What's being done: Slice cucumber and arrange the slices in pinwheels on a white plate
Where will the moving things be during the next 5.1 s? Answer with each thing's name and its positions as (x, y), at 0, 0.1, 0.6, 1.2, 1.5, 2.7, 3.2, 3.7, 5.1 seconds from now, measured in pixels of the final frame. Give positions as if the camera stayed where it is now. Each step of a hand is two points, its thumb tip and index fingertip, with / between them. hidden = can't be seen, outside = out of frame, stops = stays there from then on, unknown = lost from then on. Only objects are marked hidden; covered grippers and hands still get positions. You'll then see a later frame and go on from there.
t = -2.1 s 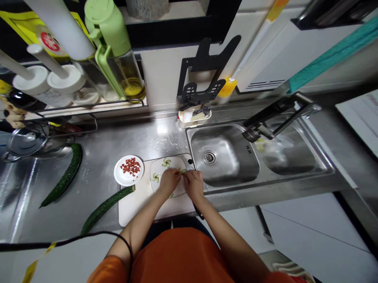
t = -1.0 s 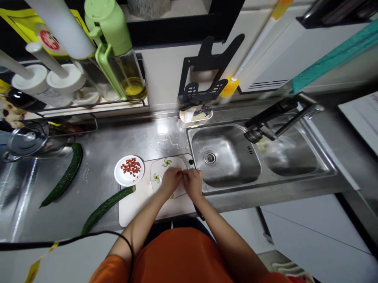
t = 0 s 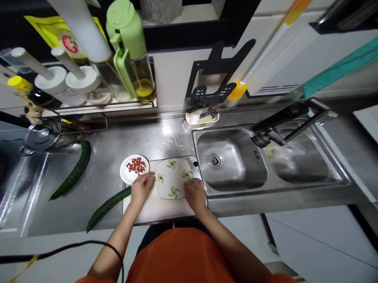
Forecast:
left hand: (151, 178)/(152, 177) (142, 180)/(143, 178) (143, 173)/(144, 175) (142, 173)/(141, 176) (143, 173)/(143, 173) (138, 176)/(140, 173) (163, 190)/(166, 187) (170, 196)/(174, 192) (157, 191)/(155, 185)
right hand: (187, 186)/(184, 185) (183, 187)/(180, 187) (177, 188)/(175, 190) (176, 187)/(174, 189) (158, 179)/(156, 179) (161, 176)/(160, 178) (175, 192)/(174, 192) (177, 195)/(174, 194) (194, 187)/(193, 179)

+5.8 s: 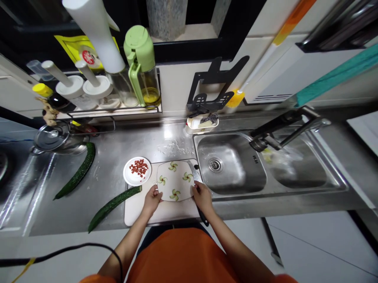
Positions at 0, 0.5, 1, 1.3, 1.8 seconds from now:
white square plate with cucumber pinwheels: (175, 181) (171, 180) (164, 179) stops
left hand: (165, 191)/(162, 188) (160, 192)/(157, 186) (150, 192)/(149, 186) stops

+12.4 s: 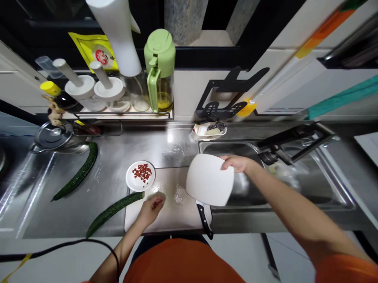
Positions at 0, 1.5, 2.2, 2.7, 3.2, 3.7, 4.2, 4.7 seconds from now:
long cucumber with a cut end: (113, 209) (113, 209) (113, 209) (113, 210) (114, 209) (146, 219) (150, 216) (150, 212)
kitchen knife with black handle: (201, 211) (201, 211) (201, 211) (194, 188) (201, 196) (203, 205) (196, 206) (193, 202)
left hand: (164, 202)/(165, 201) (165, 200)/(166, 200) (163, 203)/(164, 202) (135, 204)/(134, 199) (130, 205)/(128, 199) (164, 217)/(166, 206) (170, 215)/(172, 204) (165, 208)/(168, 199)

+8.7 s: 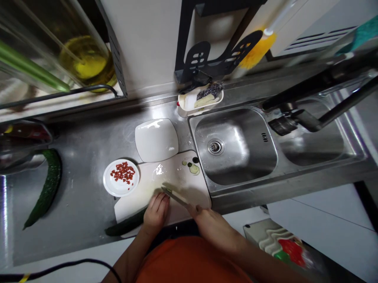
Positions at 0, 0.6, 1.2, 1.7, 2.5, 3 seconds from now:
right hand: (203, 216)/(190, 214) (197, 213)/(185, 208) (199, 215)/(188, 209) (206, 223)/(193, 218) (206, 220)/(193, 217) (204, 217)/(191, 216)

